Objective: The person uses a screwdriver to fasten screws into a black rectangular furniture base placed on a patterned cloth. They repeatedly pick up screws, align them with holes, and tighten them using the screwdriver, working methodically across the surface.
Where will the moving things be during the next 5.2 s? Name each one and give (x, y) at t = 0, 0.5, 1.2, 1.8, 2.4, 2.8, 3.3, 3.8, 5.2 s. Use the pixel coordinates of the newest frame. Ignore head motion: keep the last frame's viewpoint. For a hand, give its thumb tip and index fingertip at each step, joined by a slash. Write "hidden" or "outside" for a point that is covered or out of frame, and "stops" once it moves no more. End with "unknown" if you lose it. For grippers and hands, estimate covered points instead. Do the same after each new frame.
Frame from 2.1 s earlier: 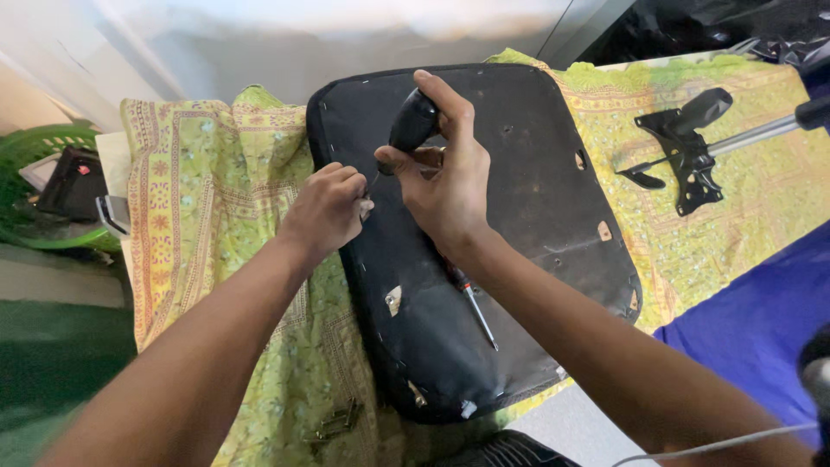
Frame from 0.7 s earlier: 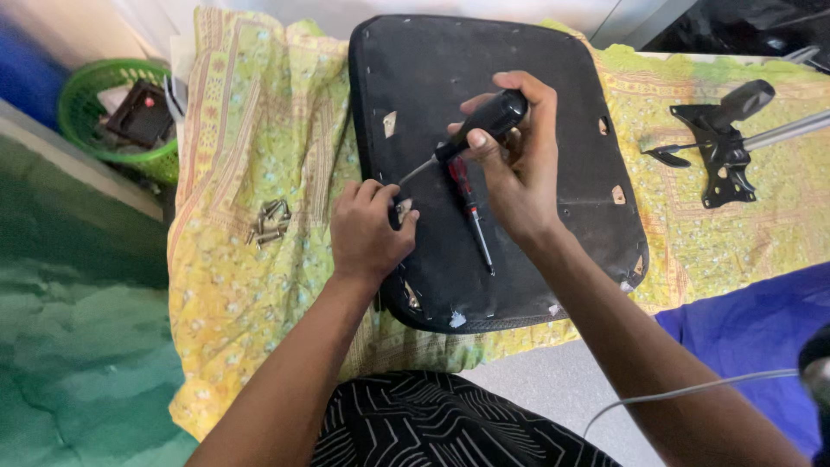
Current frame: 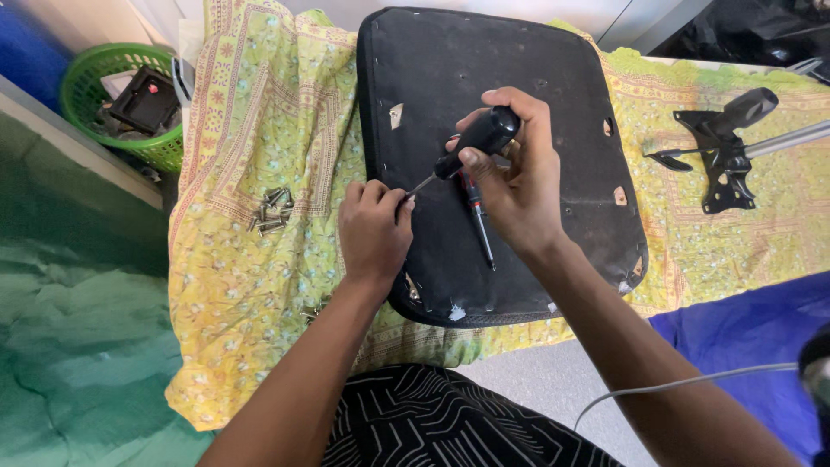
black-handled screwdriver: (472, 147) (461, 154) (451, 163) (472, 147) (452, 148) (451, 145) (449, 154) (447, 142) (445, 154)
right hand: (463, 151)/(492, 100) (442, 159)/(476, 100) (443, 182)/(466, 124) (452, 163)/(496, 100) (435, 169)/(466, 106) (427, 165)/(471, 101) (421, 160)/(481, 106) (419, 155)/(479, 95) (416, 170)/(452, 110)

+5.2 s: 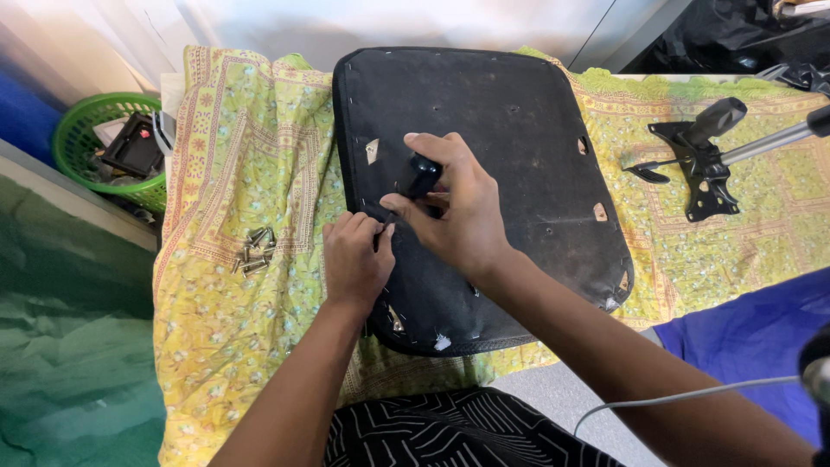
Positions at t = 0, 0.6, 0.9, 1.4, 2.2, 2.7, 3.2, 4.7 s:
black-handled screwdriver: (412, 183) (414, 156) (424, 162) (422, 172) (422, 168) (433, 173) (428, 170) (461, 154)
right hand: (386, 200)/(414, 141) (420, 173)/(407, 114) (413, 181)/(422, 124) (410, 188)/(418, 133) (416, 183)/(416, 138) (419, 189)/(435, 141) (415, 183)/(426, 135) (459, 167)/(488, 117)

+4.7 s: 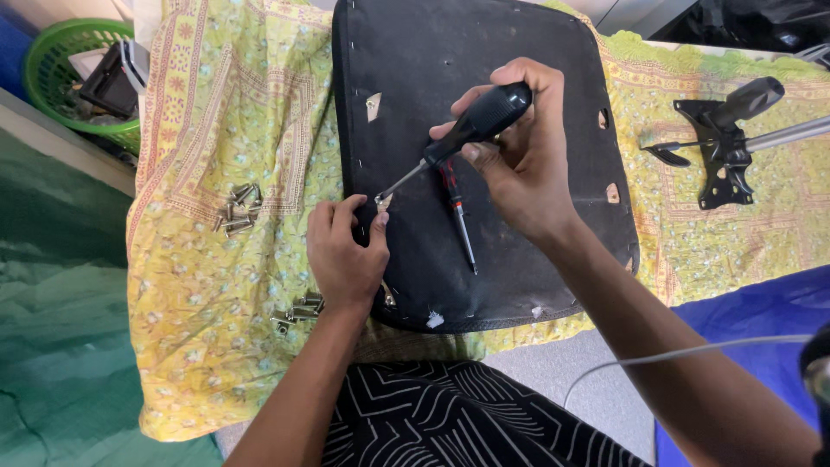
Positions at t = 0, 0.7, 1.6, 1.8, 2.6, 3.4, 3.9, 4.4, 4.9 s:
black-handled screwdriver: (467, 130) (442, 148) (408, 150) (394, 157) (399, 155) (397, 151) (403, 147) (395, 150) (411, 148)
left hand: (381, 216)/(362, 201) (383, 213)/(366, 204) (386, 204)/(369, 210) (388, 202)/(368, 212) stops
right hand: (464, 144)/(502, 88) (452, 160)/(466, 114) (373, 175)/(385, 133) (372, 180)/(381, 147) (376, 173)/(385, 148) (378, 182)/(378, 135) (390, 176)/(387, 125) (370, 184)/(388, 125) (375, 152)/(421, 122)

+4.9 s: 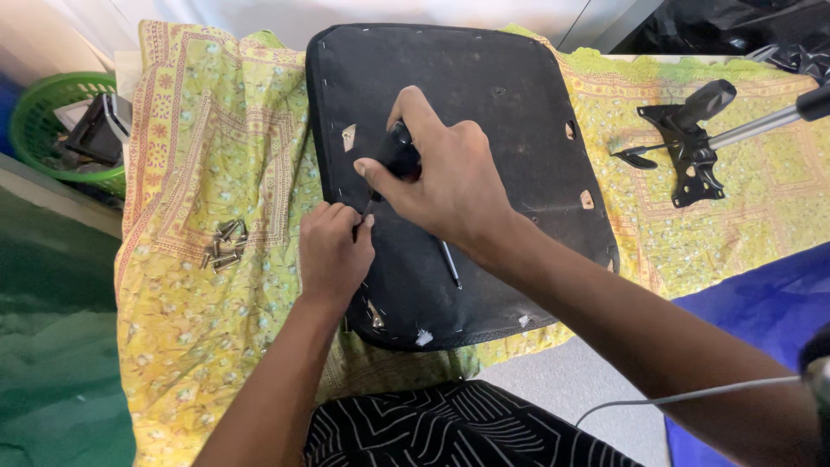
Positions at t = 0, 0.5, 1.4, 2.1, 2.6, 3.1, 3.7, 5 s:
black-handled screwdriver: (392, 158) (387, 174) (410, 180) (411, 189) (410, 180) (408, 189) (391, 172) (426, 158)
small metal screw: hidden hidden (361, 228) (374, 217) hidden hidden hidden hidden
right hand: (359, 165)/(400, 134) (375, 202)/(371, 138) (390, 186)/(420, 135) (381, 196)/(422, 148) (378, 189)/(418, 141) (373, 199)/(413, 151) (370, 209)/(388, 130) (396, 168)/(439, 109)

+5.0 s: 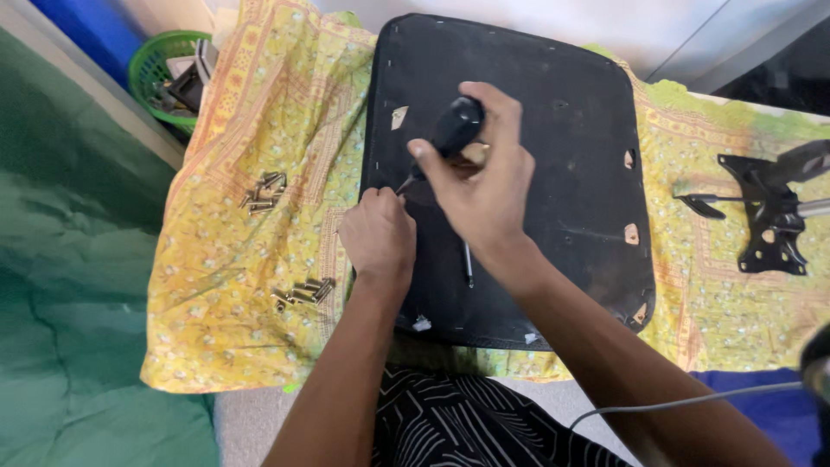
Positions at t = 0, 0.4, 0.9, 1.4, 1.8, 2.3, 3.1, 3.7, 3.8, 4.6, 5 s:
black-handled screwdriver: (446, 136) (528, 175) (503, 207) (485, 218) (485, 218) (504, 212) (444, 265) (431, 281) (428, 287) (392, 302) (385, 294)
left hand: (403, 207)/(394, 211) (359, 205)/(351, 209) (262, 202)/(261, 191) (244, 197)/(239, 174) (371, 254)/(360, 236) (373, 293)/(369, 287) (371, 294)/(368, 271) (380, 297)/(377, 284) (379, 298)/(377, 286) (381, 301)/(371, 300) (377, 300)/(372, 300)
right hand: (420, 144)/(471, 92) (520, 151)/(545, 103) (496, 188)/(522, 161) (431, 194)/(454, 153) (439, 195)/(461, 145) (495, 201)/(525, 187) (446, 263)/(496, 209) (423, 281)/(465, 230) (419, 279)/(457, 234) (382, 303)/(394, 262) (377, 301)/(391, 259)

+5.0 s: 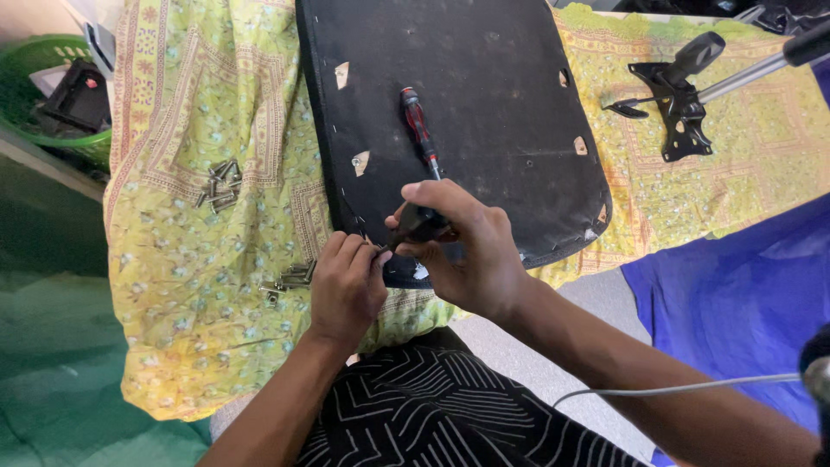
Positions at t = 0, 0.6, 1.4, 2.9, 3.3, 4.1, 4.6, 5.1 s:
black-handled screwdriver: (415, 223) (415, 223) (415, 233) (416, 225) (413, 217) (465, 152) (455, 132) (456, 130)
left hand: (383, 255)/(379, 256) (373, 255)/(370, 256) (425, 232)/(412, 235) (373, 261)/(378, 257) (375, 263)/(378, 258) (268, 181)/(252, 178) (252, 186)/(239, 169) (228, 206)/(205, 177)
right hand: (399, 241)/(414, 185) (390, 233)/(425, 183) (387, 244)/(419, 191) (388, 228)/(425, 180) (392, 223)/(429, 166) (452, 145)/(479, 79) (440, 128)/(459, 74) (434, 133)/(450, 77)

